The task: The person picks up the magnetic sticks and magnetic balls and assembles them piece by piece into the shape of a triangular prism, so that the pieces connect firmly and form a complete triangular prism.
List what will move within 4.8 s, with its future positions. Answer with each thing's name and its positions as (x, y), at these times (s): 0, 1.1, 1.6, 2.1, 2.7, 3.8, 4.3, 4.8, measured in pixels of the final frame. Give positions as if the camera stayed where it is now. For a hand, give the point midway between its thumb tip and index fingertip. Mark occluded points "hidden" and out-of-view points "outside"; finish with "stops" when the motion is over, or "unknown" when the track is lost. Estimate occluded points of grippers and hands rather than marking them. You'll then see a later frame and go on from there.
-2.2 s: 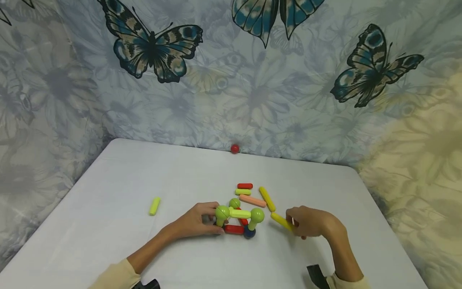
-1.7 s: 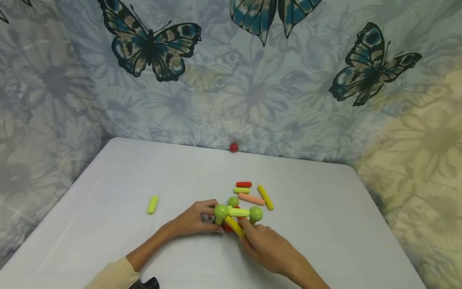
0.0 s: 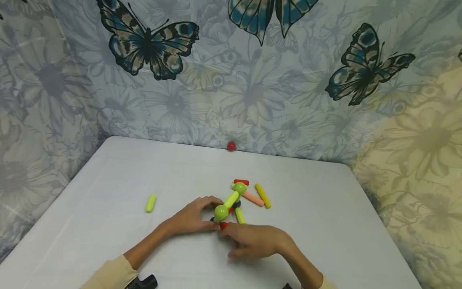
magnetic stick and ball structure: (230, 209) (234, 218) stops
short lime magnetic stick: (235, 186) (235, 186) (235, 186) (235, 186) (235, 186) hidden (266, 181) (235, 234)
right hand: (233, 249) (252, 219) (251, 219) (251, 219) (253, 217) (257, 194) (272, 184) (244, 236)

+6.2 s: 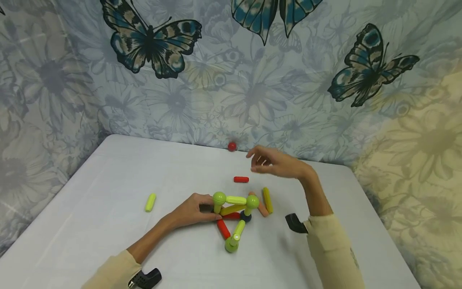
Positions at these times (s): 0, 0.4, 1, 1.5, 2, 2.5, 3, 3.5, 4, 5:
red magnetic ball: (232, 146) (231, 147) (245, 155) (264, 161) (260, 181) (237, 234) stops
short red magnetic stick: (241, 179) (241, 179) (241, 179) (241, 179) (241, 179) (241, 179) (241, 179) (241, 179) (243, 181) (262, 186)
right hand: (255, 167) (240, 152) (249, 157) (263, 164) (262, 189) (241, 244) (242, 245) (250, 186) (250, 192) (264, 194)

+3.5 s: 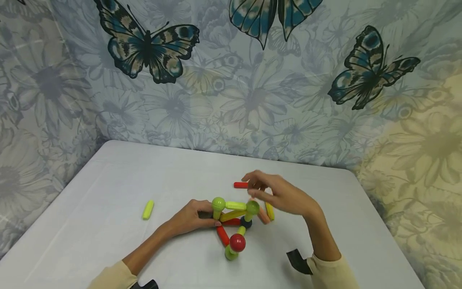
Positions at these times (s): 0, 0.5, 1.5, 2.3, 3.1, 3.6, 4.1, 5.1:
short red magnetic stick: (241, 185) (244, 186) (262, 192) (246, 226) stops
short lime magnetic stick: (148, 210) (148, 210) (148, 210) (148, 210) (148, 210) (148, 210) (157, 207) (230, 226)
left hand: (227, 222) (227, 223) (227, 223) (227, 223) (227, 221) (219, 217) (163, 212) (235, 226)
right hand: (250, 192) (251, 198) (265, 199) (252, 235) (257, 223) (248, 224) stops

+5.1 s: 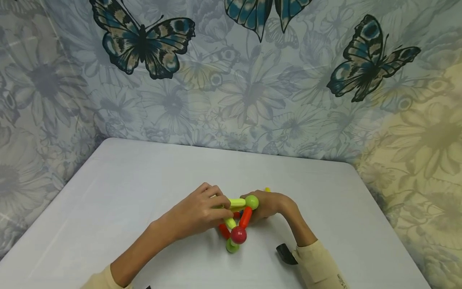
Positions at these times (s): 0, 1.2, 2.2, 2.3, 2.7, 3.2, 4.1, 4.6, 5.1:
magnetic stick and ball structure: (235, 219) (235, 201) (232, 199) (232, 198) (231, 197) (231, 195) (236, 190) stops
short lime magnetic stick: (235, 244) (249, 213) hidden hidden hidden hidden (221, 203) (220, 198) (222, 202)
red magnetic ball: (238, 235) (254, 205) (251, 202) (252, 203) (251, 200) (250, 198) (222, 192) stops
short red magnetic stick: (245, 217) (244, 191) (242, 189) (243, 189) (241, 187) (242, 185) (239, 190) (238, 191) (240, 194)
short lime magnetic stick: (229, 221) (237, 204) (234, 201) (235, 202) (235, 200) (234, 197) (228, 179) (231, 178) (232, 181)
long peach magnetic stick: hidden (267, 212) (229, 215) (229, 213) (228, 209) (230, 206) (231, 193) (231, 187) (234, 188)
long yellow magnetic stick: (268, 189) (268, 189) (268, 189) (268, 189) (268, 189) (268, 189) (268, 189) (268, 199) (260, 222)
left hand: (235, 221) (228, 214) (226, 213) (226, 213) (227, 213) (223, 211) (228, 206) stops
right hand: (248, 222) (287, 220) (239, 227) (243, 226) (248, 219) (250, 229) (261, 235) (280, 205) (281, 229)

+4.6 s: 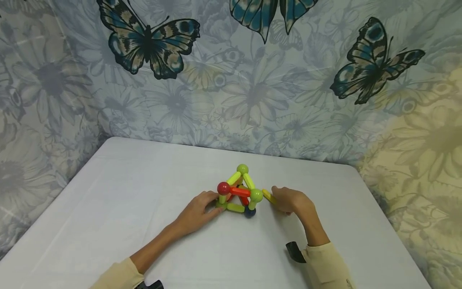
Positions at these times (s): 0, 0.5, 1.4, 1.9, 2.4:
long yellow magnetic stick: (271, 199) (267, 221) (258, 219) (242, 210) (227, 202)
right hand: (282, 206) (283, 230) (274, 232) (245, 212) (243, 202)

